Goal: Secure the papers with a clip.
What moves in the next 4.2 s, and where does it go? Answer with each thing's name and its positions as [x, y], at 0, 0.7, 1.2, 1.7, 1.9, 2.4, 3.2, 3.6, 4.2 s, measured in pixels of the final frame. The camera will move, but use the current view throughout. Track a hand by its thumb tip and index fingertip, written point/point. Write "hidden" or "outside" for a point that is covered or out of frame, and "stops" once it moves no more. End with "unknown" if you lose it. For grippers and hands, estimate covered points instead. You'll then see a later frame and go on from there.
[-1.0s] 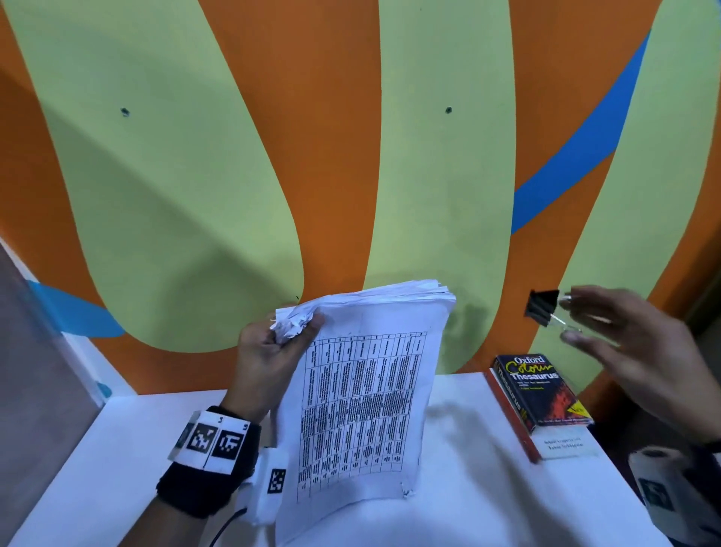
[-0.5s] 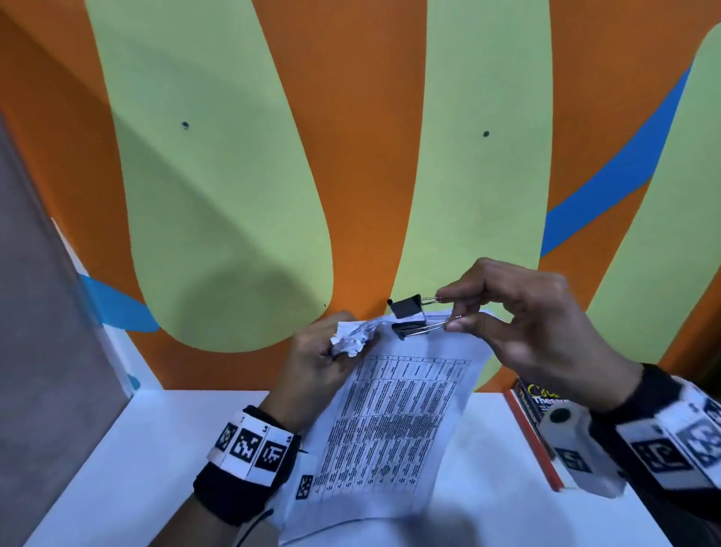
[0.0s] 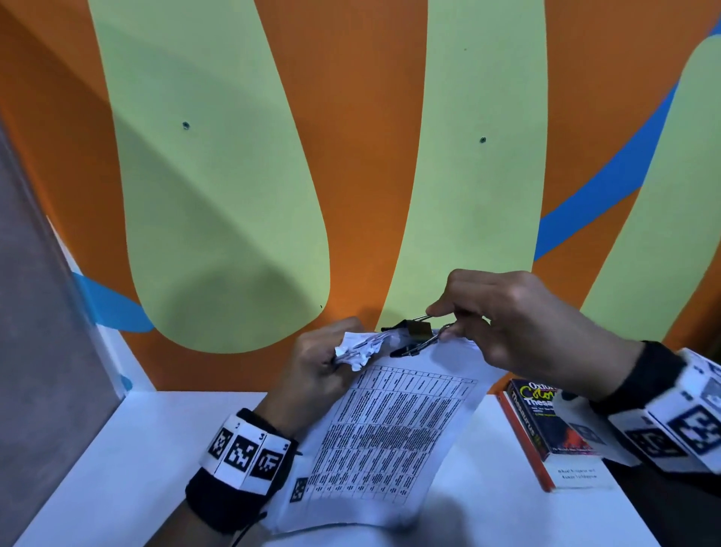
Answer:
stack of printed papers: [381, 431] [378, 439] [383, 438] [399, 425] [385, 422] [370, 381] [369, 435] [367, 447] [345, 523]
black binder clip: [412, 335] [412, 341] [410, 348] [410, 342] [394, 332] [357, 291] [351, 331] [345, 329] [332, 419]
left hand: [380, 346]/[370, 365] [372, 349]/[361, 372] [373, 343]/[356, 370] [383, 342]/[367, 370] [361, 343]/[336, 371] [338, 323]/[324, 314] [335, 454]/[322, 435] [327, 469]/[309, 469] [304, 530]/[276, 477]
right hand: [442, 328]/[434, 321] [422, 364]/[408, 313] [392, 421]/[383, 290] [395, 382]/[421, 359] [431, 370]/[465, 349] [445, 318]/[450, 316] [437, 449]/[432, 418] [433, 473]/[439, 465] [396, 545]/[410, 486]

